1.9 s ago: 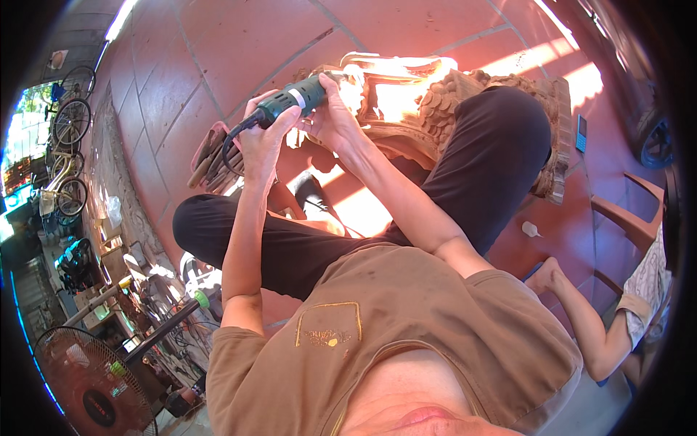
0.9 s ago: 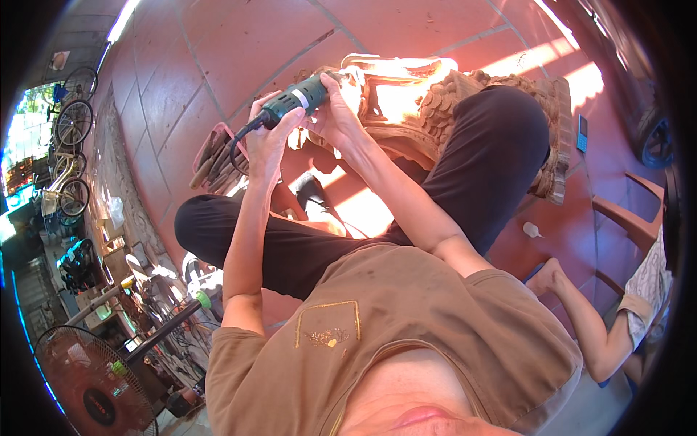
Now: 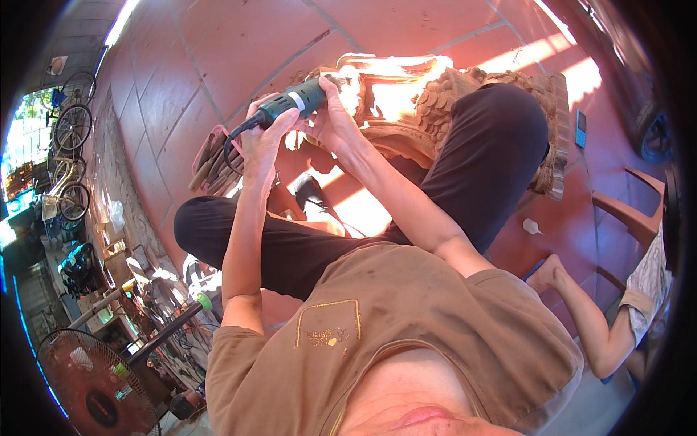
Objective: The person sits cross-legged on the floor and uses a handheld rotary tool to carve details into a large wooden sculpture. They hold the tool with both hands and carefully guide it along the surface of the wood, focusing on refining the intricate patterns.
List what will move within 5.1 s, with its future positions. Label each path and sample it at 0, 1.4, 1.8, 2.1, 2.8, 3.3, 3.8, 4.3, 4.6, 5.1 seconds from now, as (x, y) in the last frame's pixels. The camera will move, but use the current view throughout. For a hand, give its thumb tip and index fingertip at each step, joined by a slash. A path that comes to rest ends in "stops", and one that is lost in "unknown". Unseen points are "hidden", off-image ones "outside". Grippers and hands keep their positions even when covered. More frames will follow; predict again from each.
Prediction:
green corded rotary tool: (294, 101) (298, 100) (300, 97) (300, 92) (301, 76) (304, 74) (307, 70) (293, 66) (306, 61) (307, 48)
left hand: (295, 111)/(279, 96) (304, 106)/(285, 92) (306, 103)/(287, 91) (310, 99)/(288, 82) (320, 85)/(289, 61) (326, 78)/(302, 53) (326, 78)/(298, 54) (323, 74)/(296, 58) (329, 74)/(300, 61) (325, 65)/(301, 49)
right hand: (322, 77)/(306, 86) (332, 79)/(306, 88) (334, 79)/(303, 89) (336, 76)/(301, 85) (345, 72)/(307, 80) (350, 73)/(312, 79) (350, 73)/(320, 97) (343, 91)/(343, 61) (325, 101)/(325, 60) (331, 89)/(322, 65)

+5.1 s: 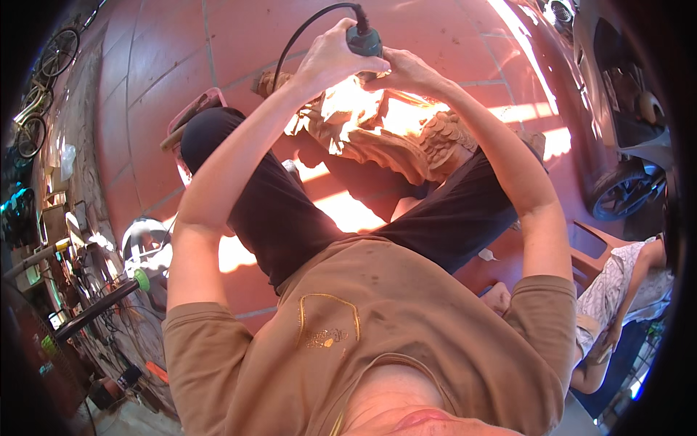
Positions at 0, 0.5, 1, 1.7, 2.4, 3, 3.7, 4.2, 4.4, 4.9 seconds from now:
green corded rotary tool: (365, 44) (345, 35) (347, 36) (361, 44) (374, 51) (367, 48) (355, 54) stops
left hand: (382, 65)/(360, 41) (371, 49)/(353, 31) (373, 51)/(350, 33) (380, 61)/(355, 39) (393, 70)/(370, 44) (388, 65)/(365, 40) (377, 70)/(359, 49) stops
right hand: (368, 87)/(363, 64) (359, 79)/(345, 50) (362, 78)/(350, 53) (370, 84)/(357, 59) (381, 88)/(376, 74) (377, 85)/(373, 73) (372, 91)/(362, 76) (370, 91)/(357, 74) (372, 90)/(361, 74) (369, 93)/(356, 77)

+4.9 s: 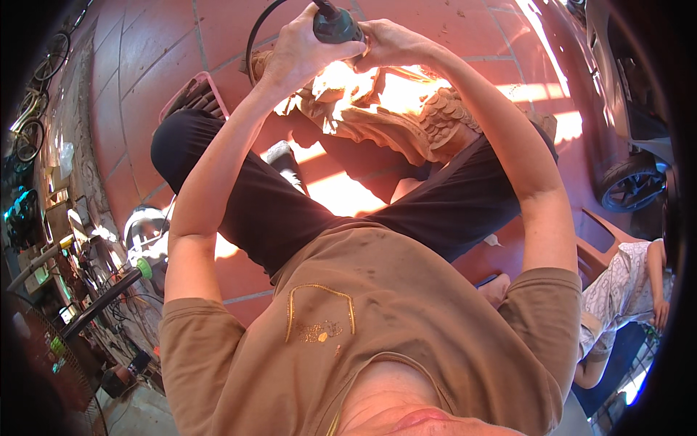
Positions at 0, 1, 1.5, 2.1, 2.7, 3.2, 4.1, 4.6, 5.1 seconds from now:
green corded rotary tool: (337, 28) (336, 30) (340, 30) (342, 24) (333, 15) (338, 19) (339, 11) (338, 12) (345, 18)
left hand: (360, 46)/(340, 25) (357, 46)/(340, 25) (360, 46)/(341, 25) (365, 41)/(344, 19) (359, 29)/(340, 13) (360, 29)/(340, 14) (364, 25)/(342, 9) (364, 27)/(346, 11) (367, 31)/(347, 11)

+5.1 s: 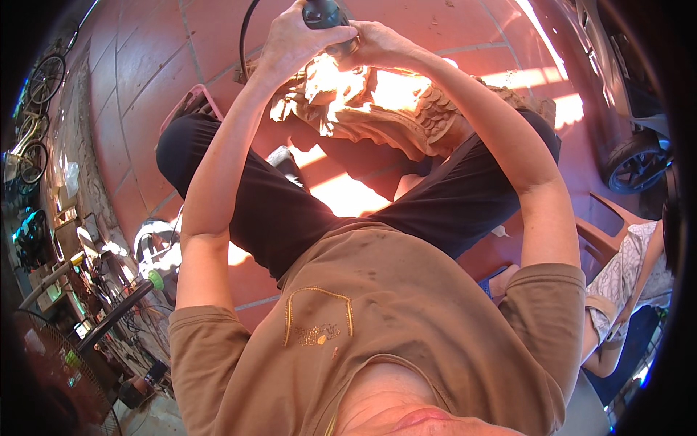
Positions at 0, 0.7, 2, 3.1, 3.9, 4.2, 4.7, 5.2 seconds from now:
green corded rotary tool: (327, 20) (326, 18) (330, 22) (319, 24) (308, 36) (310, 32) (307, 33) (305, 36)
left hand: (349, 31)/(327, 13) (349, 31)/(328, 13) (352, 35)/(330, 15) (342, 36)/(322, 19) (328, 49)/(312, 34) (330, 42)/(312, 26) (328, 44)/(310, 29) (325, 50)/(311, 34)
right hand: (344, 66)/(333, 48) (343, 66)/(333, 49) (345, 67)/(337, 48) (339, 69)/(328, 47) (331, 78)/(322, 57) (335, 75)/(325, 54) (334, 75)/(324, 56) (329, 80)/(319, 58)

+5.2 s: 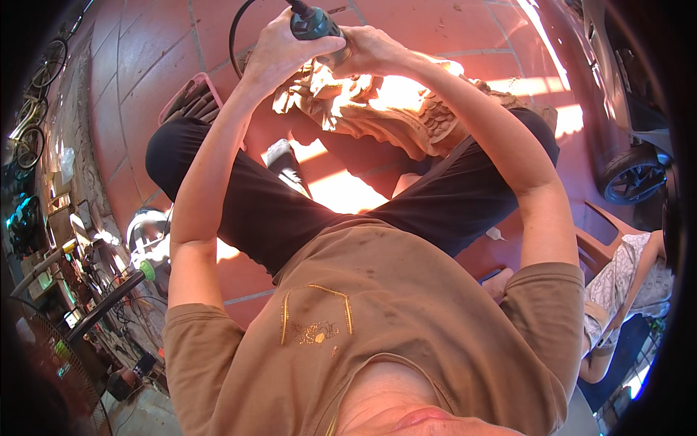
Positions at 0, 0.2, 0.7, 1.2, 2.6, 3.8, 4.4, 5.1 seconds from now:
green corded rotary tool: (317, 28) (315, 29) (318, 30) (324, 31) (318, 22) (318, 30) (312, 23) (304, 19)
left hand: (338, 43)/(323, 27) (335, 45)/(319, 28) (341, 45)/(322, 27) (347, 48)/(322, 27) (341, 37)/(318, 16) (337, 48)/(316, 24) (337, 36)/(310, 17) (327, 30)/(301, 10)
right hand: (337, 75)/(328, 52) (334, 76)/(325, 55) (336, 78)/(325, 56) (337, 82)/(332, 58) (338, 70)/(328, 48) (337, 68)/(324, 39) (333, 64)/(319, 29) (327, 62)/(319, 36)

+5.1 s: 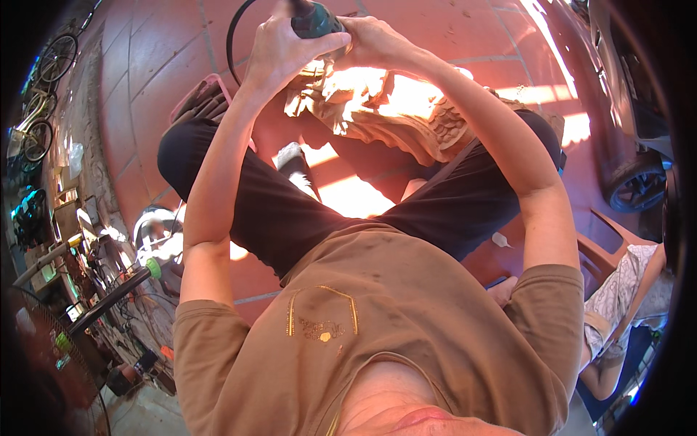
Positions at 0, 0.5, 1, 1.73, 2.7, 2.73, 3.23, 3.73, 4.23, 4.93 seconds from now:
green corded rotary tool: (317, 25) (310, 20) (312, 20) (317, 20) (297, 25) (296, 25) (295, 25) (295, 34) (296, 26) (296, 25)
left hand: (340, 37)/(314, 16) (334, 30)/(310, 13) (334, 32)/(311, 13) (340, 31)/(316, 11) (321, 36)/(296, 18) (320, 37)/(296, 19) (322, 36)/(291, 20) (316, 45)/(293, 26) (318, 35)/(294, 20) (318, 36)/(295, 22)
right hand: (339, 68)/(331, 42) (334, 63)/(323, 38) (336, 65)/(325, 39) (337, 64)/(325, 38) (322, 69)/(306, 39) (321, 68)/(306, 39) (322, 64)/(302, 34) (320, 67)/(303, 38) (323, 63)/(302, 31) (322, 65)/(303, 37)

